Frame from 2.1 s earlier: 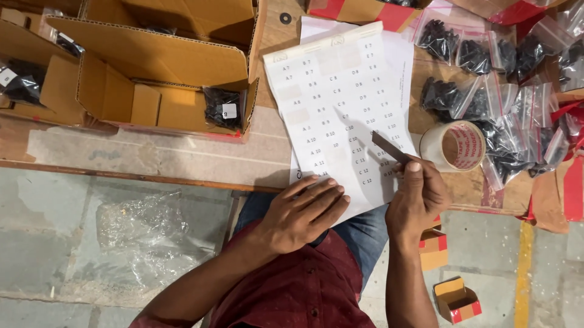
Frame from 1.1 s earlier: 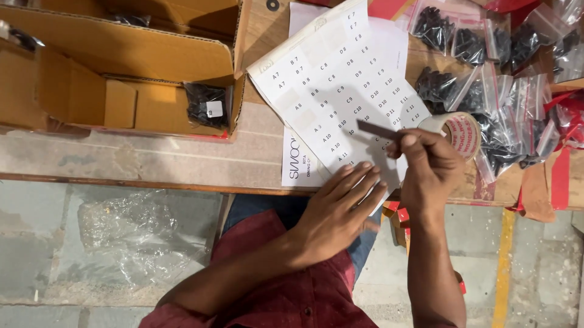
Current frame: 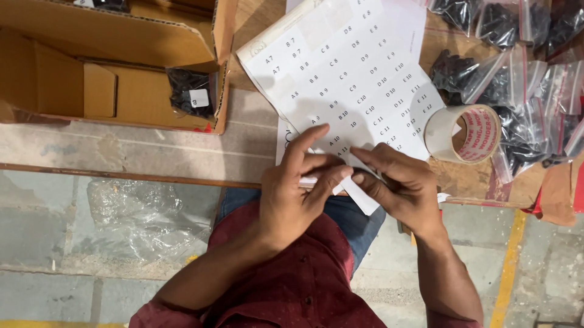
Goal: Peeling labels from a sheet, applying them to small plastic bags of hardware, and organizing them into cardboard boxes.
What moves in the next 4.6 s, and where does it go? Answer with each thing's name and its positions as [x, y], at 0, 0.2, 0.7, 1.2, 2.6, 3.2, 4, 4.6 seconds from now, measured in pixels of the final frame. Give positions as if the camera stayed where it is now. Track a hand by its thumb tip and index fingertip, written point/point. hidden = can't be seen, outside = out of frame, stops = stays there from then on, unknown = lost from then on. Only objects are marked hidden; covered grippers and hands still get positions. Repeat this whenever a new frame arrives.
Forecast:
white printed label sheet: [351, 91] [349, 94] [344, 96] [342, 95] [337, 94] stops
flat metal cutter blade: [367, 168] [360, 150] [326, 131] [321, 131] [328, 135] [324, 134] stops
left hand: [342, 169]/[325, 127] [325, 154]/[316, 138] [319, 155]/[307, 137] [319, 154]/[299, 127] [286, 154]/[283, 110] [288, 155]/[285, 109] [291, 153]/[285, 110] [289, 149]/[269, 108]
right hand: [353, 180]/[353, 150] [352, 159]/[350, 133] [327, 144]/[322, 116] [324, 145]/[319, 116] [331, 145]/[326, 118] [329, 143]/[320, 117] [329, 146]/[322, 123] [334, 151]/[321, 124]

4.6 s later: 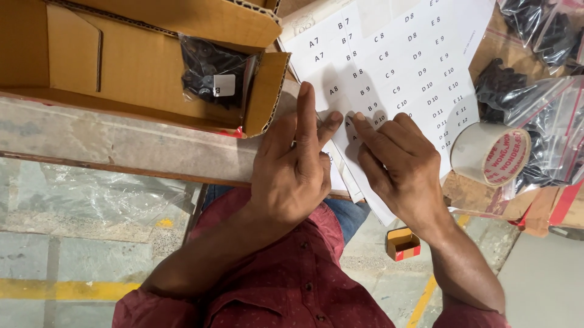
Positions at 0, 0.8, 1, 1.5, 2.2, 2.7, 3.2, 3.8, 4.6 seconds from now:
flat metal cutter blade: [355, 128] [361, 136] [362, 138] [360, 140] [365, 150] [368, 156] [371, 161] [372, 162] [380, 174]
left hand: [312, 142]/[306, 91] [311, 139]/[301, 87] [312, 140]/[305, 88] [311, 141]/[297, 86] [313, 140]/[299, 84] [314, 138]/[301, 84] [315, 136]/[303, 85] [349, 159]/[356, 128] [352, 157]/[361, 125]
right hand: [362, 149]/[357, 117] [369, 156]/[366, 126] [371, 156]/[368, 128] [369, 160]/[364, 132] [372, 168]/[370, 143] [373, 176]/[373, 152] [376, 180]/[374, 155] [379, 182]/[377, 155] [382, 195]/[383, 171]

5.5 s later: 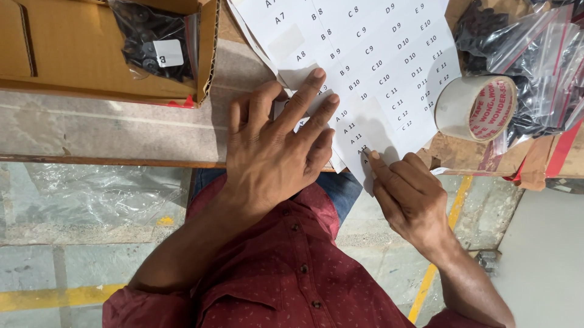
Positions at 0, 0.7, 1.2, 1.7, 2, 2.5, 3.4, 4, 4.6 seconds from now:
white printed label sheet: [369, 53] [369, 51] [368, 50] [368, 50] [363, 53] [354, 56] [338, 54] stops
flat metal cutter blade: [370, 160] [378, 171] [379, 172] [381, 175] [446, 191] [487, 153] [460, 160] stops
left hand: [331, 132]/[333, 95] [331, 131]/[334, 95] [329, 130]/[335, 94] [328, 132]/[332, 97] [326, 134]/[330, 101] [312, 123]/[293, 69] [289, 106]/[228, 38] [265, 91]/[192, 25] [271, 78]/[254, 40]
right hand: [371, 179]/[370, 157] [384, 187]/[380, 168] [386, 187]/[382, 167] [388, 189]/[383, 170] [443, 198]/[458, 184] [483, 161]/[490, 155] [355, 147]/[359, 131] stops

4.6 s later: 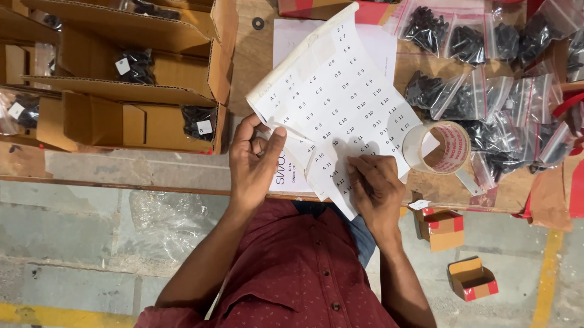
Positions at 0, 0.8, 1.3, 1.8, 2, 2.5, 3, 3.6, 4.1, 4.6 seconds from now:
white printed label sheet: [338, 112] [324, 121] [324, 121] [324, 121] [309, 115] [339, 118] [343, 117] [340, 113] stops
flat metal cutter blade: [468, 181] [468, 181] [454, 185] [441, 213] [355, 190] [333, 187] [293, 117] [273, 105] stops
left hand: [283, 133]/[273, 113] [293, 168]/[254, 128] [289, 172]/[264, 143] [307, 184]/[305, 163] [338, 198]/[327, 163] [312, 189]/[304, 158] [291, 146]/[269, 114] [282, 145]/[258, 123] stops
right hand: [352, 175]/[351, 159] [431, 198]/[437, 194] [435, 213]/[469, 185] [454, 213]/[458, 203] [366, 204]/[368, 194] [323, 207]/[324, 183] [298, 123]/[293, 98] [274, 121]/[258, 95] [271, 120]/[257, 94] [268, 118]/[256, 96]

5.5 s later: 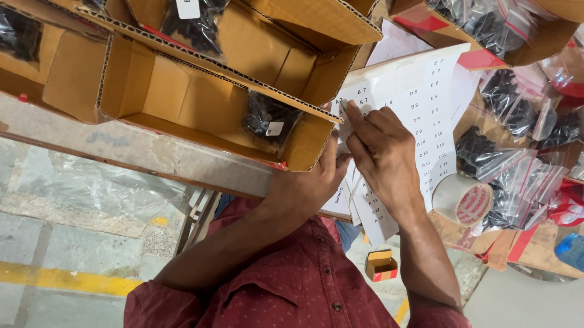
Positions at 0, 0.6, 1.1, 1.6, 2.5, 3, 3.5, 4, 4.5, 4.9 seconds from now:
flat metal cutter blade: [346, 111] [347, 117] [350, 123] [354, 130] [357, 145] [358, 148] [358, 154] [358, 154] [358, 162] [359, 167]
left hand: [348, 159]/[331, 124] [347, 155]/[330, 124] [326, 150]/[328, 124] [328, 152]/[331, 126] [331, 142]/[331, 120] [333, 140]/[330, 113] [333, 146]/[330, 122] [357, 176]/[334, 171] [346, 162]/[346, 142] [346, 164]/[346, 144]
right hand: [352, 135]/[350, 105] [353, 142]/[351, 108] [355, 146]/[353, 115] [355, 155]/[357, 123] [360, 169]/[360, 141] [360, 172]/[360, 144] [361, 177]/[361, 150] [358, 180]/[360, 151] [362, 187]/[360, 160] [365, 191]/[361, 165]

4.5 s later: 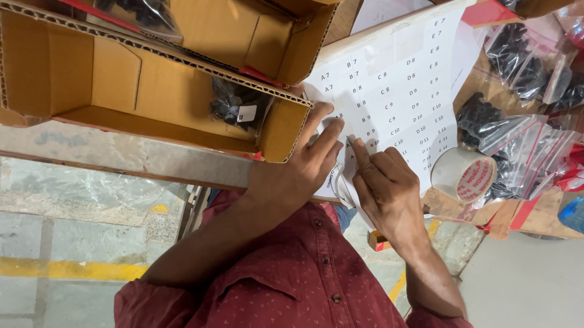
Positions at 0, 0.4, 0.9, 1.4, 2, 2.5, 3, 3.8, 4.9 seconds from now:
white printed label sheet: [390, 108] [389, 109] [390, 108] [392, 109] [391, 110] [395, 128] [407, 135] [425, 142] [417, 136]
flat metal cutter blade: [353, 144] [354, 149] [358, 155] [359, 160] [381, 164] [419, 208] [459, 205] [451, 209] [451, 209]
left hand: [338, 145]/[337, 123] [338, 147]/[338, 125] [339, 146]/[338, 123] [340, 147]/[339, 124] [340, 146]/[338, 124] [340, 155]/[342, 131] [355, 146]/[362, 100] [355, 116]/[374, 105] [343, 132]/[302, 67]
right hand: [359, 170]/[356, 140] [362, 173]/[357, 146] [363, 179]/[360, 152] [370, 183]/[363, 164] [377, 187]/[374, 163] [418, 226]/[495, 220] [472, 219]/[480, 214] [387, 212]/[406, 199] [364, 143]/[370, 119]

